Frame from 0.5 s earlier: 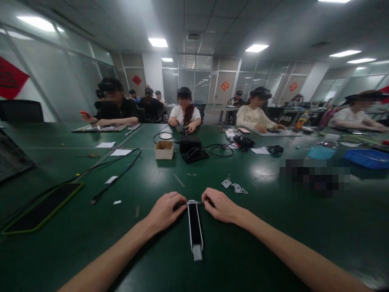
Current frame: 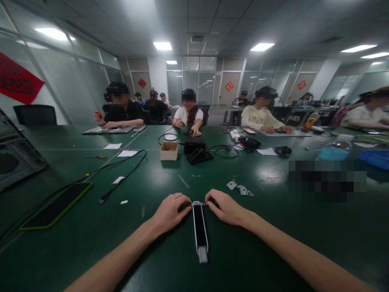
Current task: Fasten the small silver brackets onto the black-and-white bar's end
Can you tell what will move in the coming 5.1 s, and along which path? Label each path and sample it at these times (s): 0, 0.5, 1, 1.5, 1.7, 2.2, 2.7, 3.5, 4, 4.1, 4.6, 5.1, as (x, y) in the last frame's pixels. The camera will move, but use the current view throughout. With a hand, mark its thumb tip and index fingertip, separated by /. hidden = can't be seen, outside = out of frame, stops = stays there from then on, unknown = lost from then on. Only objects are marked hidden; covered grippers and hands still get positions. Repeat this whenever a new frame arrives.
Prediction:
right hand: (209, 203)/(207, 204) (210, 207)/(207, 205) (207, 206)/(204, 205) (214, 197)/(212, 194) (231, 180)/(229, 180) (236, 180)/(232, 180) (235, 177)/(234, 180) (213, 202)/(208, 200) (211, 203)/(207, 202) (210, 204)/(206, 203) (209, 207)/(205, 204) (205, 208)/(202, 204)

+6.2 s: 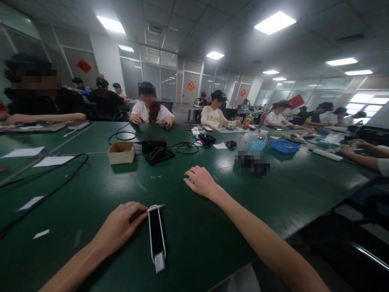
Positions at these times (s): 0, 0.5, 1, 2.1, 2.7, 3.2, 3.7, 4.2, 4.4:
small silver bracket: (199, 185) (199, 185) (199, 185) (199, 185) (200, 182) (190, 178) stops
tiny metal nut: hidden hidden hidden hidden hidden hidden hidden (194, 179) (175, 193)
right hand: (185, 181)/(185, 177) (190, 182)/(192, 181) (189, 179)/(188, 179) (199, 174)/(198, 175) (198, 178)/(202, 182) (195, 178)/(196, 178) (200, 184)/(201, 186) (194, 179)/(194, 181) (177, 194)/(176, 193)

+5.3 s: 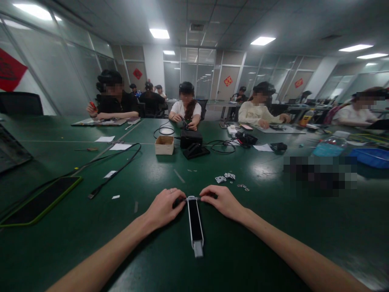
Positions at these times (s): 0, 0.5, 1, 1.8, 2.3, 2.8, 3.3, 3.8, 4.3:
right hand: (202, 199)/(200, 198) (204, 201)/(199, 198) (203, 201)/(199, 199) (201, 202)/(198, 198) (199, 202)/(198, 199) (199, 202)/(198, 199) (216, 189)/(213, 186) (248, 189)/(250, 189) (251, 188)/(249, 189)

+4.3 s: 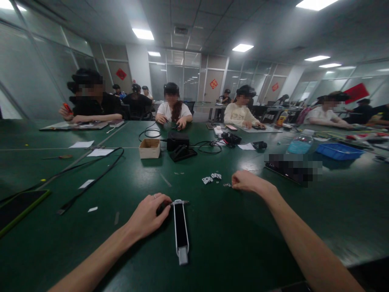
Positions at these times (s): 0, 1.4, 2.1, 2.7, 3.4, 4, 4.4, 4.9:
tiny metal fastener: (232, 186) (178, 203) (191, 198) (186, 202) stops
left hand: (170, 206)/(172, 205) (175, 206)/(179, 203) (159, 209)/(163, 206) (165, 210)/(169, 207) (169, 208)/(171, 206) stops
right hand: (237, 187)/(235, 187) (178, 205)/(178, 207) (193, 199)/(191, 198) (189, 205)/(187, 206) (191, 203)/(188, 204) (187, 207)/(184, 203) (186, 207)/(184, 204) (189, 205)/(185, 203)

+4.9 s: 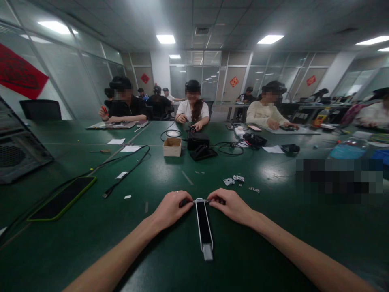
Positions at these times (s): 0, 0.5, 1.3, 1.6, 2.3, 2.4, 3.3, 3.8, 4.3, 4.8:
right hand: (211, 203)/(208, 201) (212, 200)/(208, 198) (211, 203)/(208, 199) (211, 203)/(208, 201) (211, 203)/(208, 200) (212, 203)/(208, 200) (251, 181)/(250, 181) (252, 187)/(252, 188) (248, 186)/(248, 187) (249, 185)/(249, 188)

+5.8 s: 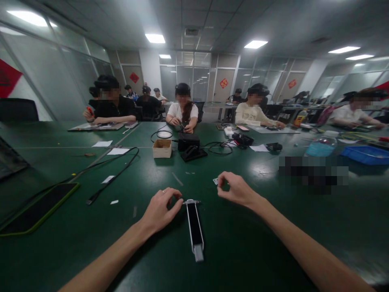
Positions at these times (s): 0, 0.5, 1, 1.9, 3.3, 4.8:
tiny metal fastener: (218, 190) (194, 211) (191, 212) (198, 201) hidden hidden
tiny metal fastener: hidden hidden hidden hidden (232, 187) (194, 206)
left hand: (181, 202)/(181, 200) (190, 212)/(193, 215) (187, 214)/(190, 212) (181, 207)/(184, 206) (182, 208)/(183, 204) (187, 211)/(190, 206)
right hand: (220, 189)/(219, 187) (197, 216)/(202, 223) (193, 210)/(199, 211) (200, 204)/(200, 204) (234, 185)/(239, 190) (195, 209)/(196, 202)

